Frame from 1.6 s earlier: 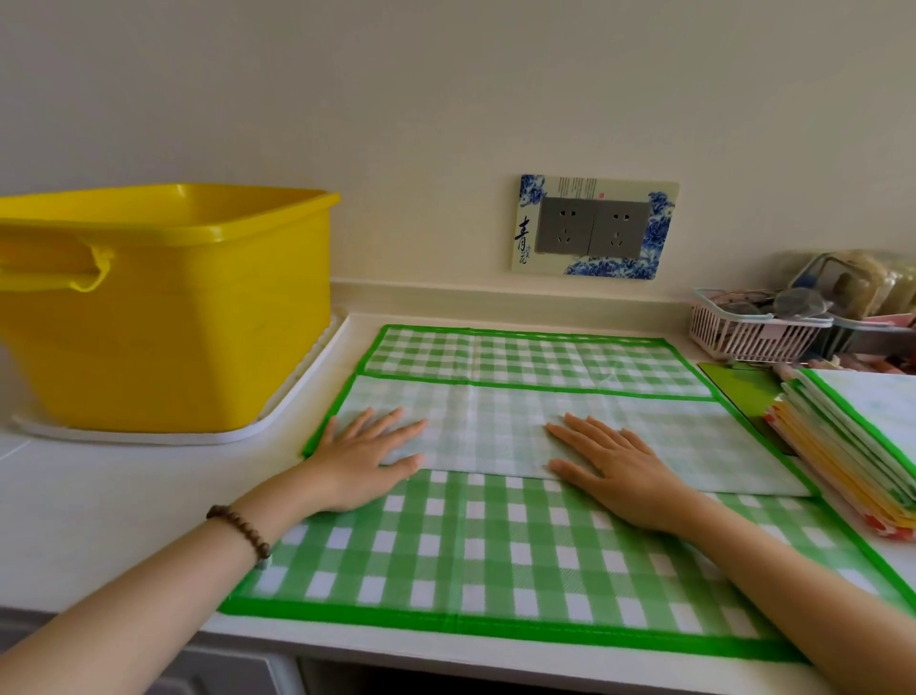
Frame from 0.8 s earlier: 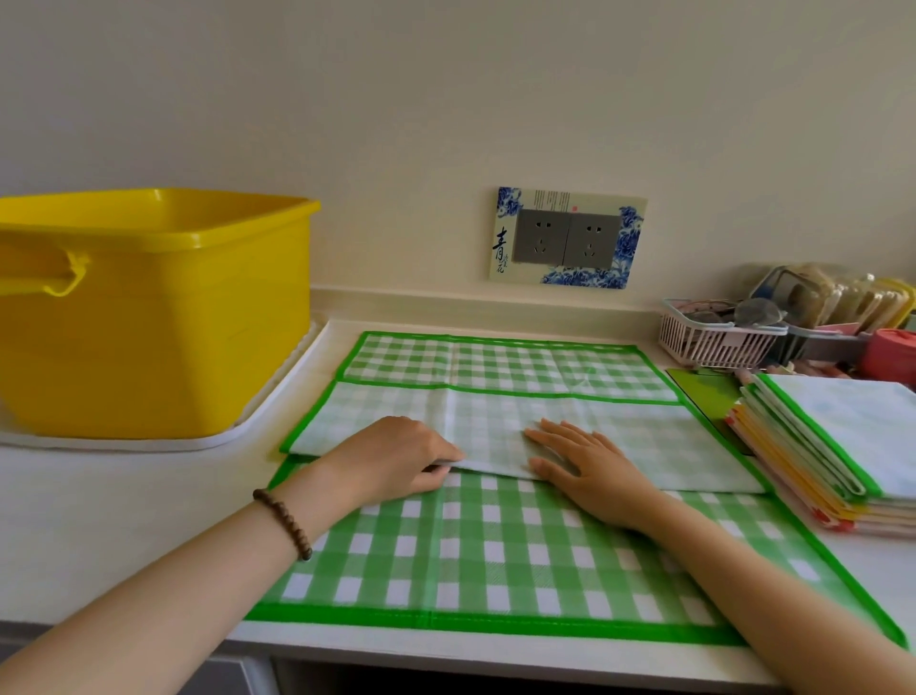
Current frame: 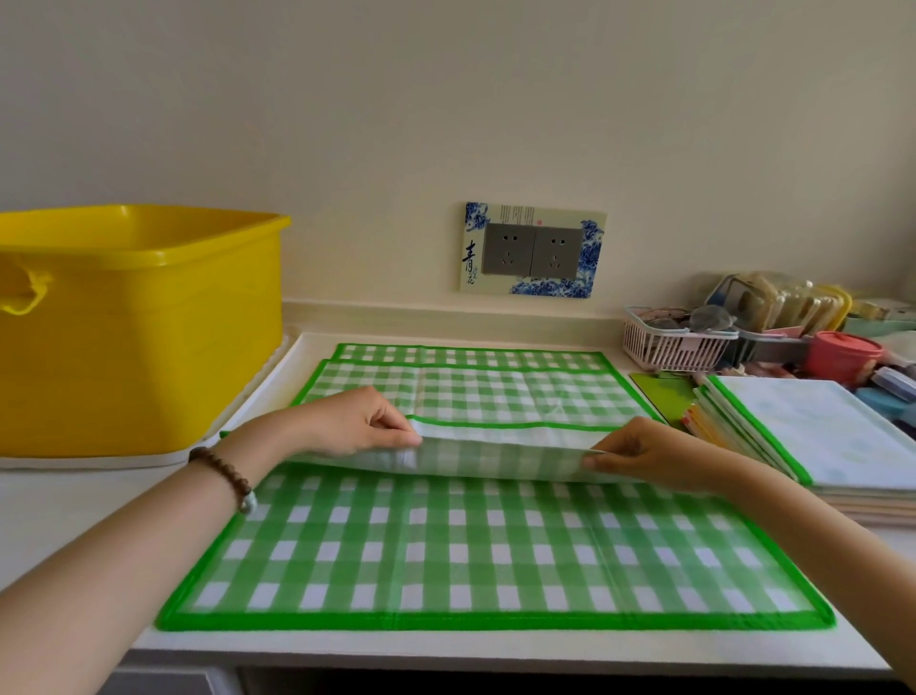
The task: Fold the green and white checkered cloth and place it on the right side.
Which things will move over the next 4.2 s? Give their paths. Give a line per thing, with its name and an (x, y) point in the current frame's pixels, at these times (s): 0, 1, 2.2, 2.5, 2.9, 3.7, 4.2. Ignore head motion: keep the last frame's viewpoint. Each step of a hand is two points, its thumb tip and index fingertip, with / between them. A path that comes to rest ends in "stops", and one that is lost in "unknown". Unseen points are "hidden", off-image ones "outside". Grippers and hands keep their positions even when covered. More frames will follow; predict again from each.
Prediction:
green and white checkered cloth: (479, 423) (488, 440) (483, 432) stops
left hand: (420, 445)/(426, 453) (476, 444)/(477, 421) (467, 435)/(466, 409) (482, 449)/(465, 410) (488, 459)/(465, 411) (489, 460)/(466, 412) (411, 458)/(404, 412)
right hand: (578, 461)/(571, 476) (552, 421)/(551, 417) (479, 413)/(477, 395) (493, 422)/(496, 400) (597, 434)/(602, 409) (496, 464)/(490, 426) (497, 464)/(490, 426)

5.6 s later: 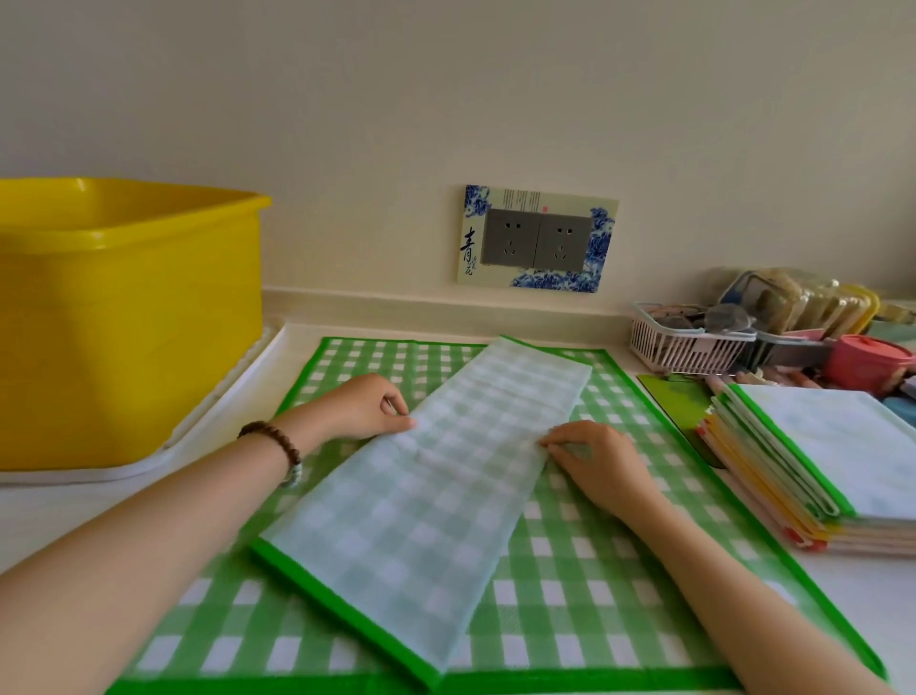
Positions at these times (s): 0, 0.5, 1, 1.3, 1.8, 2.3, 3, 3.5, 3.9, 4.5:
green and white checkered cloth: (458, 466) (490, 488) (482, 493) (483, 489) (494, 459) (510, 430) (506, 425) stops
left hand: (419, 423)/(408, 421) (418, 535)/(437, 463) (369, 616)/(420, 480) (382, 618)/(421, 482) (395, 503)/(432, 476) (443, 465)/(429, 430) (494, 511)/(503, 479) (493, 518)/(504, 480) (486, 530)/(501, 482) (484, 523)/(497, 479)
right hand: (546, 446)/(538, 440) (573, 504)/(543, 485) (589, 553)/(543, 528) (578, 548)/(530, 519) (578, 514)/(553, 499) (566, 439)/(574, 453) (564, 437)/(581, 433) (518, 525)/(493, 476) (603, 531)/(566, 482) (576, 497)/(548, 450)

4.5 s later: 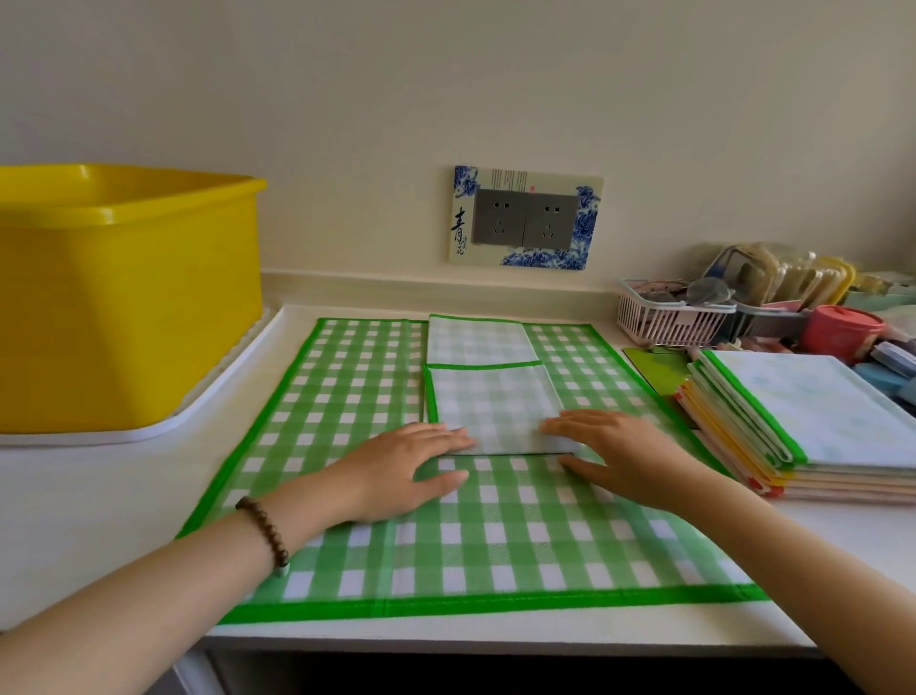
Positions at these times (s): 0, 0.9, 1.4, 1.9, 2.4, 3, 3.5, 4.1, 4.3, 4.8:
green and white checkered cloth: (491, 387) (505, 447) (508, 468) (517, 401) (494, 395) (498, 398) (498, 400) (492, 405) (489, 406) (495, 411)
left hand: (468, 474)/(482, 438) (391, 474)/(493, 448) (403, 506)/(494, 457) (452, 438)/(455, 431) (447, 416)/(420, 387) (454, 396)/(449, 370) (458, 400)/(451, 372) (463, 371)/(460, 352) stops
right hand: (554, 453)/(530, 412) (604, 524)/(550, 451) (566, 529)/(531, 470) (560, 429)/(564, 443) (543, 408)/(561, 403) (539, 405)/(558, 392) (459, 387)/(460, 363) (509, 390)/(522, 369) (510, 392)/(521, 369) (465, 371)/(466, 352)

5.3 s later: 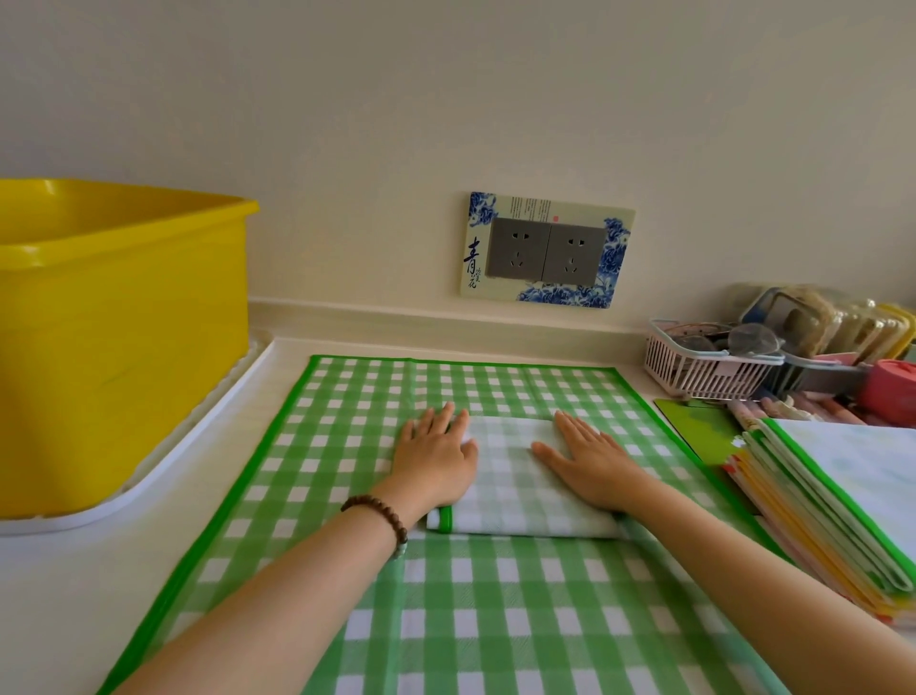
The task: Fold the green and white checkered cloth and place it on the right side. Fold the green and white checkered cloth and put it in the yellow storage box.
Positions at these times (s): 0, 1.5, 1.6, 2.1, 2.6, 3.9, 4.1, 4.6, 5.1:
green and white checkered cloth: (515, 476) (610, 401) (669, 399) outside (910, 488) stops
green and white checkered cloth: (479, 547) (479, 547) (479, 547) (479, 547) (479, 547) (479, 547) (479, 547) (508, 589) (512, 615)
left hand: (473, 435)/(466, 401) (536, 390)/(550, 416) (587, 383)/(597, 404) (846, 424)/(840, 425) (845, 464)/(815, 462) (625, 576)/(567, 490) outside/(512, 553) outside/(491, 682) outside
right hand: (532, 442)/(555, 409) (660, 392)/(644, 375) (730, 388)/(712, 371) outside outside (650, 490)/(653, 426) (557, 612)/(552, 526) outside outside

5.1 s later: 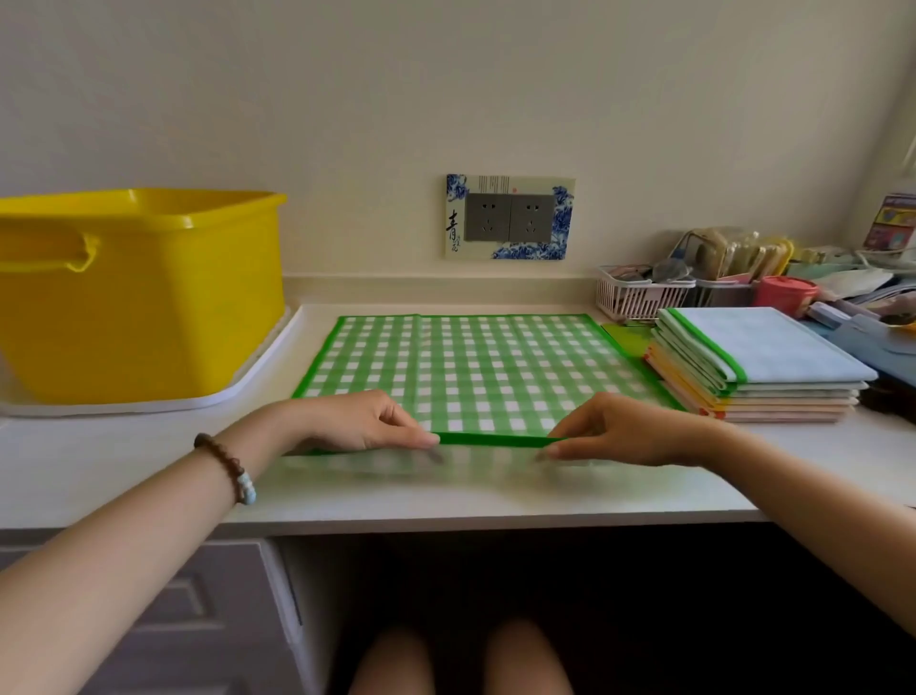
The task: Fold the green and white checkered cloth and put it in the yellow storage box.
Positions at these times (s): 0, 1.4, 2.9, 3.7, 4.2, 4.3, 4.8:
green and white checkered cloth: (479, 390) (473, 386) (468, 382) (474, 373) stops
left hand: (439, 446)/(445, 465) (465, 397)/(457, 371) (475, 417)/(452, 377) (432, 413)/(428, 379) (375, 408)/(376, 379) (392, 410)/(395, 380) (413, 413)/(426, 403)
right hand: (544, 456)/(533, 459) (515, 352)/(515, 352) (587, 380)/(592, 362) (482, 396)/(478, 371) stops

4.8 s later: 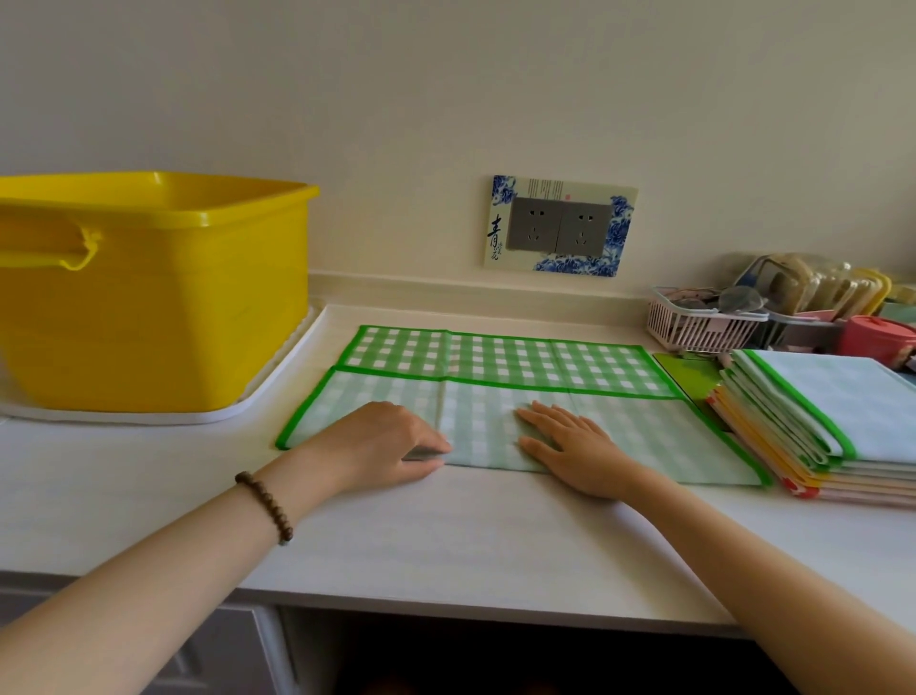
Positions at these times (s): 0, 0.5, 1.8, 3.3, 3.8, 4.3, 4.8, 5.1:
green and white checkered cloth: (508, 397) (513, 398) (501, 407) stops
left hand: (443, 454)/(457, 440) (440, 427)/(444, 430) (492, 420)/(495, 381) (498, 437)/(476, 390) (495, 437)/(475, 389) (499, 437)/(475, 390) (431, 434)/(428, 395) (390, 429)/(396, 394)
right hand: (520, 437)/(516, 404) (545, 476)/(525, 438) (557, 381)/(562, 382) (524, 405)/(532, 381) (622, 414)/(625, 389) (510, 424)/(515, 392) stops

